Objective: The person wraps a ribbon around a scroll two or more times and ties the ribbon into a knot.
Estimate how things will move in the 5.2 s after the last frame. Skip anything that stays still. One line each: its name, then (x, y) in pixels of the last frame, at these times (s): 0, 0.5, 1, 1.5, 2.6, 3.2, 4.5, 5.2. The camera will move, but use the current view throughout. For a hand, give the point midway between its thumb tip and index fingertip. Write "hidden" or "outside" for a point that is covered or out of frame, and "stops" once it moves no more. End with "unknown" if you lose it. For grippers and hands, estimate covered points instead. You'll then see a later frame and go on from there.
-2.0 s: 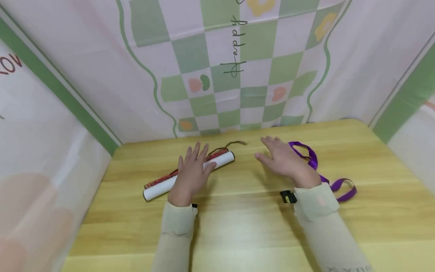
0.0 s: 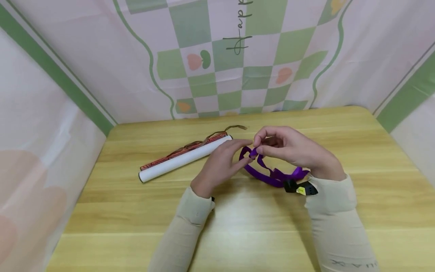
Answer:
purple ribbon: (264, 168) (265, 165) (265, 155) (264, 134) (258, 128) (258, 123) (257, 124) (259, 148)
left hand: (261, 151) (267, 154) (257, 147) (243, 139) (240, 134) (238, 136) (185, 147) (159, 165)
right hand: (265, 148) (269, 144) (272, 142) (275, 130) (271, 129) (277, 119) (306, 113) (330, 134)

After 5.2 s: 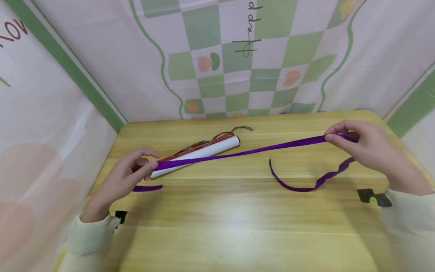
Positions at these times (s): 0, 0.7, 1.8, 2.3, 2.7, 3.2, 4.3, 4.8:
purple ribbon: (265, 149) (270, 156) (269, 182) (267, 182) (271, 182) (272, 184) (269, 182) (269, 182)
left hand: (168, 162) (135, 168) (220, 196) (234, 200) (218, 192) (209, 196) (187, 194) (186, 194)

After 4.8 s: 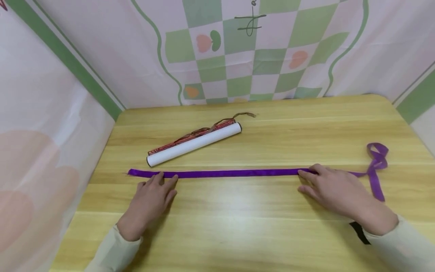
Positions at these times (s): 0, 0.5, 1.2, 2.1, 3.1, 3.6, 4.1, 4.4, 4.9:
purple ribbon: (272, 172) (285, 174) (285, 174) (285, 174) (285, 174) (285, 174) (285, 174) (285, 174) (267, 175)
white and red scroll: (195, 144) (195, 144) (196, 141) (230, 141) (263, 170) (269, 172) (269, 173) (275, 173) (275, 173)
left hand: (186, 184) (186, 156) (194, 147) (228, 135) (271, 156) (281, 154) (268, 145) (223, 167) (187, 183)

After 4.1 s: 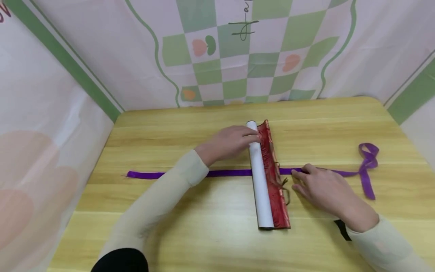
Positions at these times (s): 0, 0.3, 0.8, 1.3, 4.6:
purple ribbon: (282, 172) (282, 172) (255, 173) (274, 172) hidden
left hand: (262, 145) (219, 167) (184, 183) (179, 169) unknown
right hand: (300, 181) (301, 181) (307, 180) (372, 180) unknown

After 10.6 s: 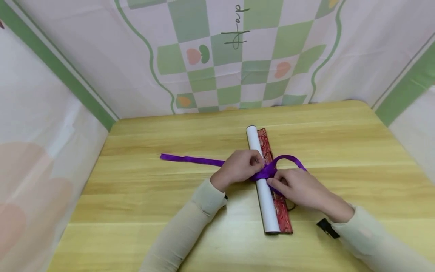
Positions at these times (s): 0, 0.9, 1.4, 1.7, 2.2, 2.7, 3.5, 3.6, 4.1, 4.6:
purple ribbon: (268, 172) (264, 172) (266, 167) (266, 168) (267, 169) (265, 169) (260, 169) (260, 168) (259, 168) (258, 172)
left hand: (272, 166) (247, 172) (232, 168) (230, 171) (239, 172) (233, 173) (218, 173) (218, 173) (215, 174) (208, 182)
right hand: (282, 183) (272, 160) (339, 112) (376, 123) (288, 160) (297, 158) (305, 155) (292, 158) (289, 166) (293, 168)

